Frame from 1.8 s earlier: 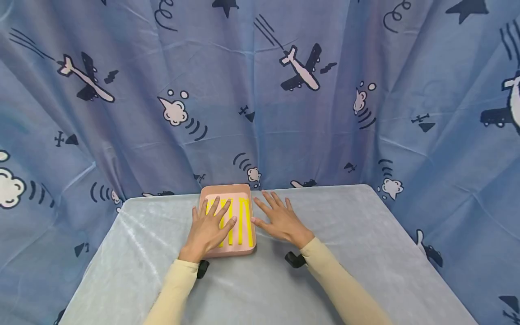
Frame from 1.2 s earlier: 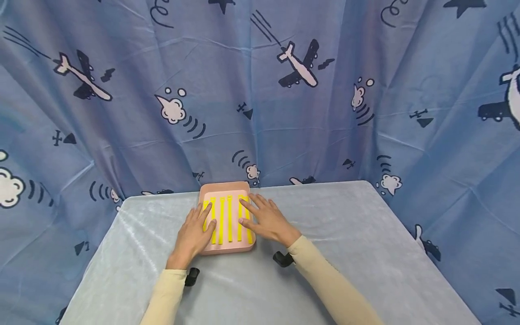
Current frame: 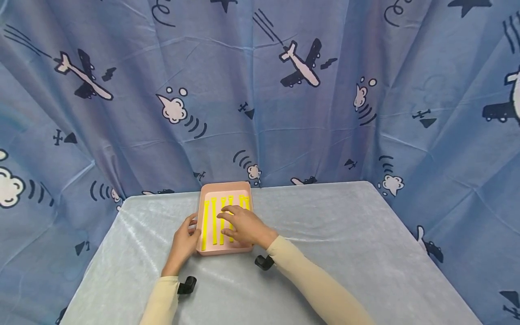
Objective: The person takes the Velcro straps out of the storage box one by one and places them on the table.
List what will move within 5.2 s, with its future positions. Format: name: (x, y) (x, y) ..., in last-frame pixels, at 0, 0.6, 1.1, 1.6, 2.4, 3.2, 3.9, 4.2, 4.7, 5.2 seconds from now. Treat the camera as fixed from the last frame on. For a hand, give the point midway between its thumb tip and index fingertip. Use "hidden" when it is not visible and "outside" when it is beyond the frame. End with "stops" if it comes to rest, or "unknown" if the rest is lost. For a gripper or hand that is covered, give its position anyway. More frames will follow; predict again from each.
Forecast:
right hand: (229, 224) (219, 224) (216, 229) stops

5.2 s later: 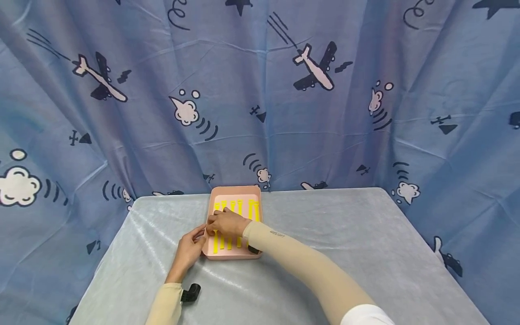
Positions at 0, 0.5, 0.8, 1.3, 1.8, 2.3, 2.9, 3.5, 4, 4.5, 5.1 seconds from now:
yellow Velcro strap: (216, 227) (219, 225) (218, 222) (221, 219) (231, 213) (245, 217) (251, 218) (262, 220) (275, 221) stops
right hand: (225, 232) (221, 231) (220, 226) (228, 220) (239, 214) (249, 210) (261, 203) (271, 204) (284, 206) (289, 208) (286, 211)

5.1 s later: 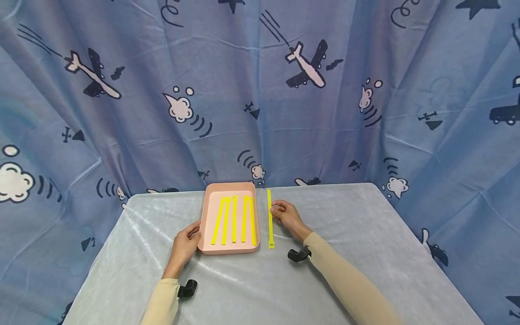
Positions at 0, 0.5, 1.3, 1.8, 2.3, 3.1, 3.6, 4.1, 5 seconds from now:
right hand: (280, 207) (278, 207) (279, 207) (277, 205) (272, 205) (253, 206) (244, 207) (234, 208) (221, 215)

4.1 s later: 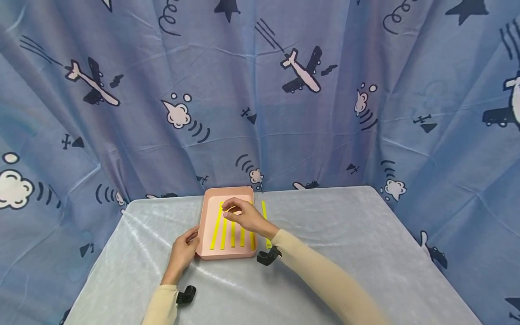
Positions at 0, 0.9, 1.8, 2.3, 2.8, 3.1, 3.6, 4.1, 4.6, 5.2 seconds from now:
yellow Velcro strap: (217, 226) (217, 226) (217, 226) (217, 226) (215, 226) (215, 225) (213, 218) (213, 211) (218, 204) (233, 205)
right hand: (232, 211) (219, 219) (223, 223) (225, 227) (223, 227) (221, 226) (217, 219) (220, 215) (229, 203) (242, 193)

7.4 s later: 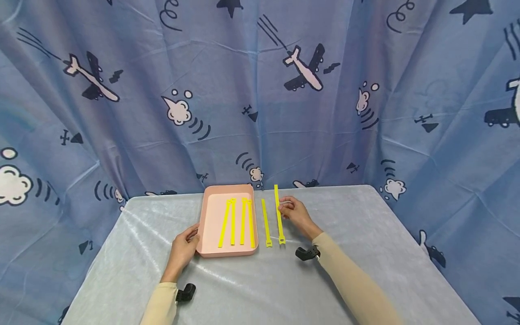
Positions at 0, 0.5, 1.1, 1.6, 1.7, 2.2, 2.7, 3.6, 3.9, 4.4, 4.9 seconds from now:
right hand: (287, 204) (287, 208) (287, 211) (288, 209) (288, 208) (280, 203) (269, 203) (248, 206) (242, 207) (233, 207) (226, 212)

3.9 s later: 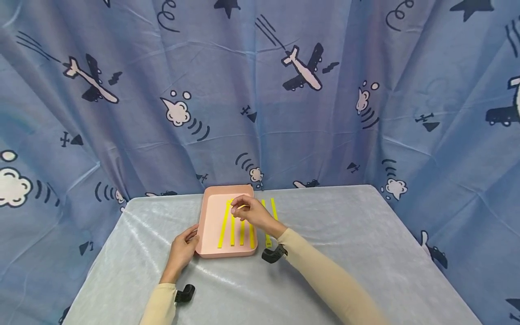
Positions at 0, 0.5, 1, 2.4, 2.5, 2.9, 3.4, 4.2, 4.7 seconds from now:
yellow Velcro strap: (224, 224) (224, 224) (224, 224) (224, 224) (224, 224) (223, 225) (220, 225) (214, 215) (212, 211)
right hand: (241, 208) (232, 208) (226, 212) (228, 223) (229, 223) (230, 225) (226, 227) (219, 217) (220, 215)

